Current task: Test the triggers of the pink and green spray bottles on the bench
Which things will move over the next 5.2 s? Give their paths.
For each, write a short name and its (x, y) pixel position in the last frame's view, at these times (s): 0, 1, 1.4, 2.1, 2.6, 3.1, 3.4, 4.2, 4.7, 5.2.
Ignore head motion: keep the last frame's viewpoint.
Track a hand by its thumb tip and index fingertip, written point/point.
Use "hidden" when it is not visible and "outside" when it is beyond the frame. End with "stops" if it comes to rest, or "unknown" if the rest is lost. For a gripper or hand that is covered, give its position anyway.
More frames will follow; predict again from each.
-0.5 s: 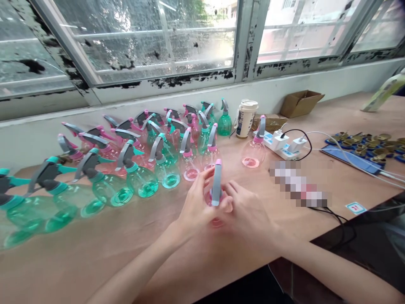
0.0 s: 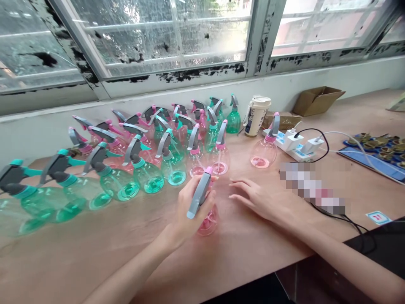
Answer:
pink spray bottle with grey trigger head: (204, 203) (205, 182) stops
left hand: (212, 191)/(215, 183) (215, 176)/(217, 167) (216, 179)/(217, 168) stops
right hand: (233, 197)/(230, 188) (222, 196)/(215, 189) (223, 198)/(215, 187) (224, 196)/(216, 189) (225, 196)/(217, 190) (225, 195)/(217, 190) (225, 195)/(217, 186) stops

